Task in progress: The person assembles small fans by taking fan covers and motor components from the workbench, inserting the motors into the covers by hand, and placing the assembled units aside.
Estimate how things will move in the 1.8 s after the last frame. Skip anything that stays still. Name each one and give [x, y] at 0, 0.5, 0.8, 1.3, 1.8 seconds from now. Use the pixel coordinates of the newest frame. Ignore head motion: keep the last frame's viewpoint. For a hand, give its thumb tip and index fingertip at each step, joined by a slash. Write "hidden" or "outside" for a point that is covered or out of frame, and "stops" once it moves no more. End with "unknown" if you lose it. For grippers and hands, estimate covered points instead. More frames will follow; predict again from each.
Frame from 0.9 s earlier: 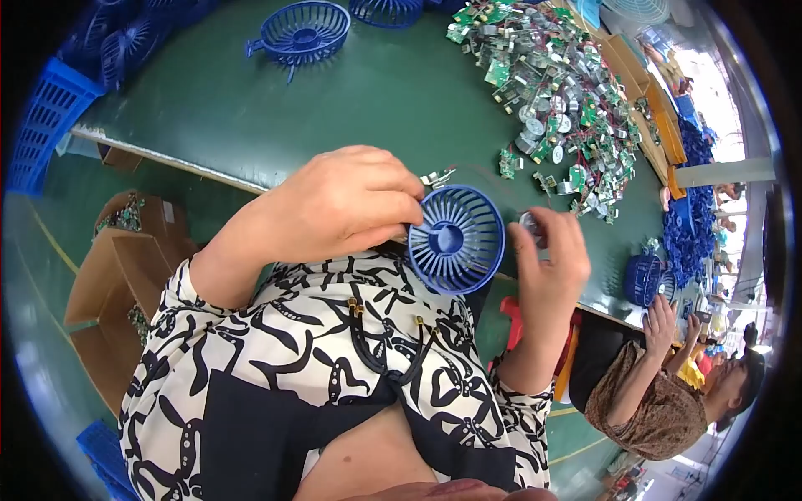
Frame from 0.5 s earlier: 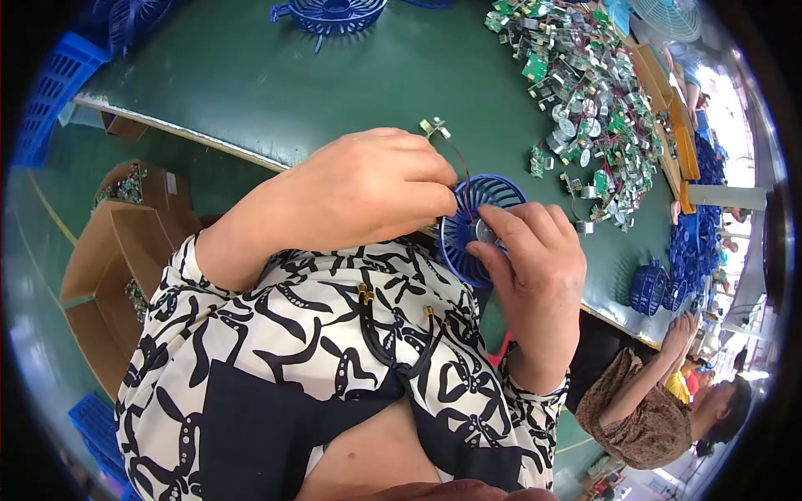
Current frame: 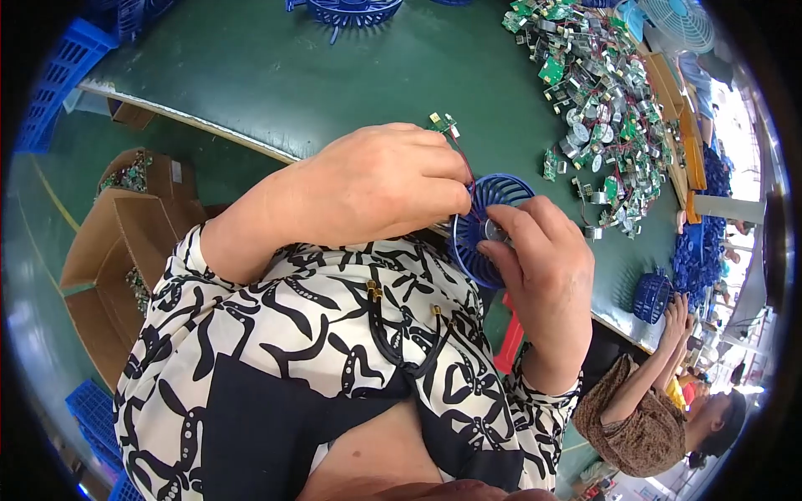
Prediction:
blue plastic fan cover: [496, 230] [527, 241] [601, 278] [646, 302] [669, 325]
small silver motor with wired green circuit board: [495, 230] [485, 225] [544, 245] [639, 299] hidden
blue plastic fan cover: [351, 8] [351, 8] [351, 8] [421, 29] [520, 197]
left hand: [433, 220]/[454, 203] [432, 214]/[454, 203] [379, 66]/[407, 26] [383, 57]/[388, 42] [466, 227]/[487, 212]
right hand: [490, 248]/[498, 212] [463, 283]/[485, 233] [512, 286]/[543, 263] [624, 309]/[637, 303] [588, 251]/[610, 236]

